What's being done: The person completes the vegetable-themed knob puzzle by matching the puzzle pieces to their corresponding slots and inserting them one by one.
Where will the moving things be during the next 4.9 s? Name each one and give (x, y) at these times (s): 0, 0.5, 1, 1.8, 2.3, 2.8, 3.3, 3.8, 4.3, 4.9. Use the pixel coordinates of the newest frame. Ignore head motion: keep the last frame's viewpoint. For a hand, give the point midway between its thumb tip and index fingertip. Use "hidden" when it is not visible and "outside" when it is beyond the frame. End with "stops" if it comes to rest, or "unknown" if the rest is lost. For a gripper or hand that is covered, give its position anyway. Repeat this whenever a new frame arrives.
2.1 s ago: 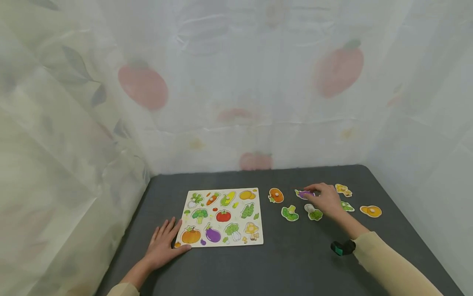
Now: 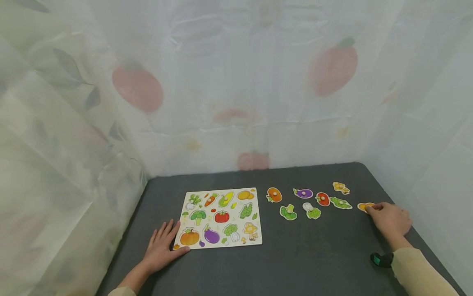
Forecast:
yellow-orange potato puzzle piece: (367, 207) (363, 206) (364, 209) (364, 209) (359, 202) (319, 190) (280, 190) (258, 192) (250, 194) (244, 194)
right hand: (370, 210) (363, 208) (363, 211) (365, 212) (360, 206) (319, 192) (279, 192) (256, 191) (246, 193) (241, 194)

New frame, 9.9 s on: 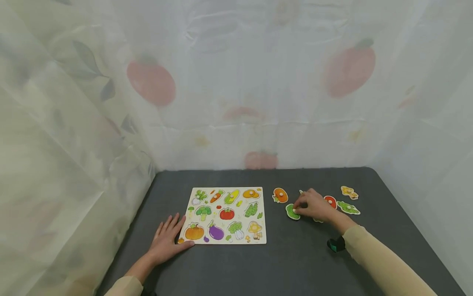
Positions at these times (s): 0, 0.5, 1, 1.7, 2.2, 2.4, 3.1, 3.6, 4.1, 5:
green broccoli puzzle piece: (293, 211) (295, 212) (295, 212) (275, 206) (238, 207) (223, 210) (204, 212) stops
right hand: (290, 213) (291, 214) (290, 214) (270, 207) (232, 208) (217, 211) (202, 213) (198, 214) stops

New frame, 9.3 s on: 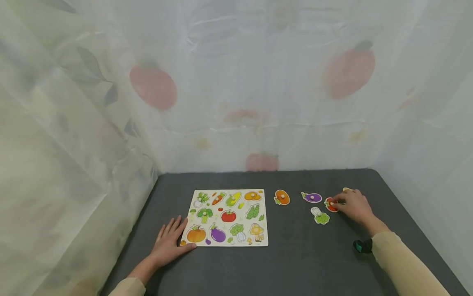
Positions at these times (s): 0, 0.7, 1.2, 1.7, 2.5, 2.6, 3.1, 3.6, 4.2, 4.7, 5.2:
red tomato puzzle piece: (332, 205) (329, 208) (330, 208) (329, 208) (295, 199) (290, 199) (253, 207) (234, 215) (228, 216) stops
right hand: (328, 205) (327, 208) (327, 208) (327, 208) (292, 200) (288, 200) (250, 208) (230, 215) (223, 217) stops

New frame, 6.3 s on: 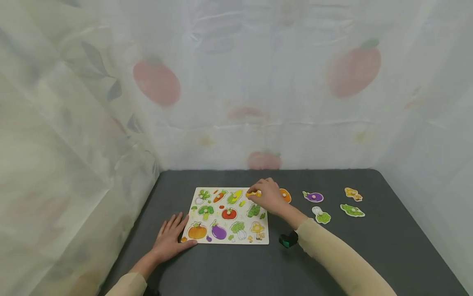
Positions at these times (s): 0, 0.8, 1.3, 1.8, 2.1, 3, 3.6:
right hand: (243, 197) (312, 200) (346, 209) (351, 213) (351, 213) (348, 211) (346, 212)

